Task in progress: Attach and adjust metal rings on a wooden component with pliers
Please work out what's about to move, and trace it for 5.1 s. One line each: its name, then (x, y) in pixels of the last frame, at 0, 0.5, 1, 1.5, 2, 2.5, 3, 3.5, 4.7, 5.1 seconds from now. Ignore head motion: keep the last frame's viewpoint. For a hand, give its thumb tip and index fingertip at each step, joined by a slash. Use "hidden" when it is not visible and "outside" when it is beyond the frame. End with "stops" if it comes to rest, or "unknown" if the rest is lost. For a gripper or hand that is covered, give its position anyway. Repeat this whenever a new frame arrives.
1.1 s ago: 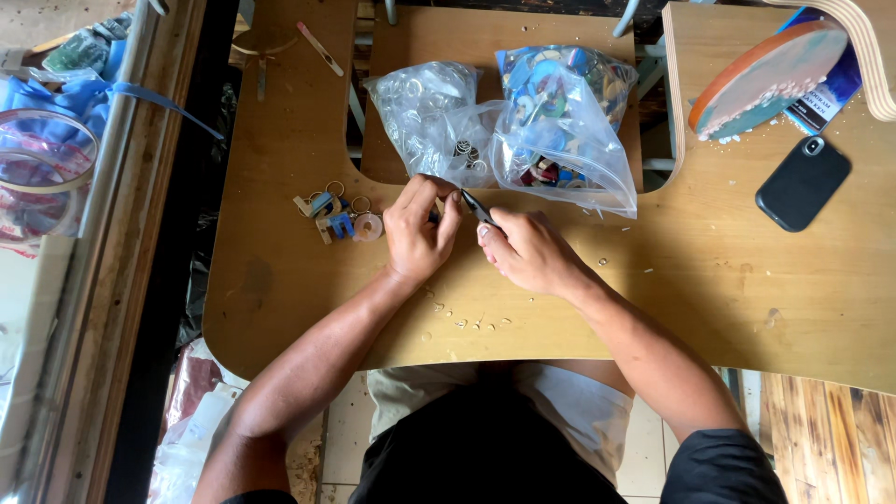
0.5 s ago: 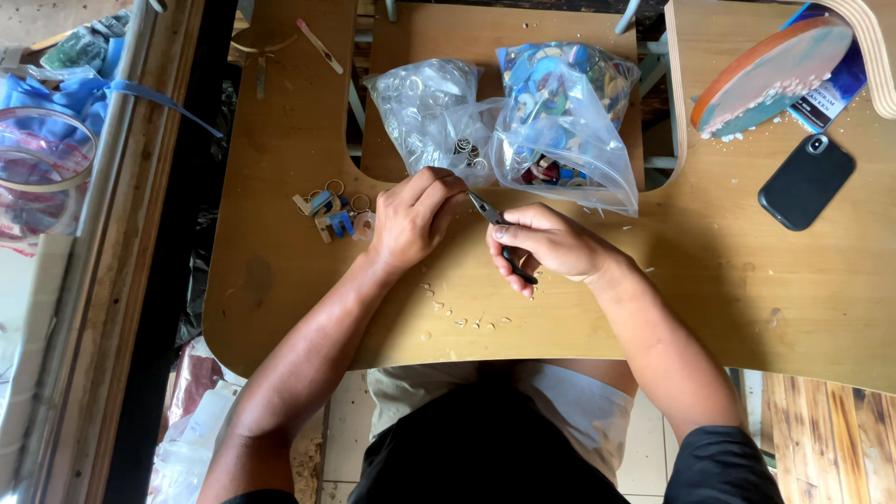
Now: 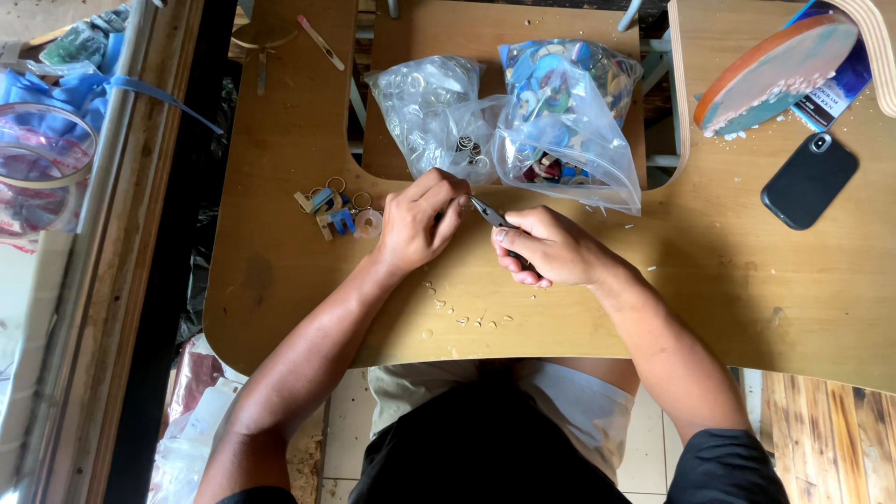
black needle-nose pliers: (498, 223) (499, 223) (502, 224) (499, 229) (490, 242) (488, 247) (487, 245) (494, 234) (497, 222) (496, 221)
blue and wood letter charm: hidden hidden (425, 166) (445, 186) (435, 199) (441, 197) (442, 199) (442, 202) (448, 197) (448, 197)
small metal jump ring with eye pin: (469, 197) (472, 199) (467, 204) (462, 210) (452, 224) (451, 228) (450, 227) (458, 215) (467, 194) (466, 194)
left hand: (466, 196)/(471, 197) (468, 196)/(474, 201) (423, 169)/(435, 145) (441, 189)/(463, 174) (432, 200)/(450, 200) (443, 200)/(450, 200) (444, 200)/(450, 202) (437, 196)/(450, 195) (467, 199)/(466, 194) (469, 198)/(469, 191)
right hand: (497, 238)/(505, 264) (502, 235)/(510, 260) (502, 240)/(509, 261) (495, 245)/(503, 264) (487, 256)/(495, 277) (485, 261)/(493, 280) (485, 259)/(493, 280) (491, 248)/(499, 270) (492, 233)/(499, 258) (491, 231)/(498, 258)

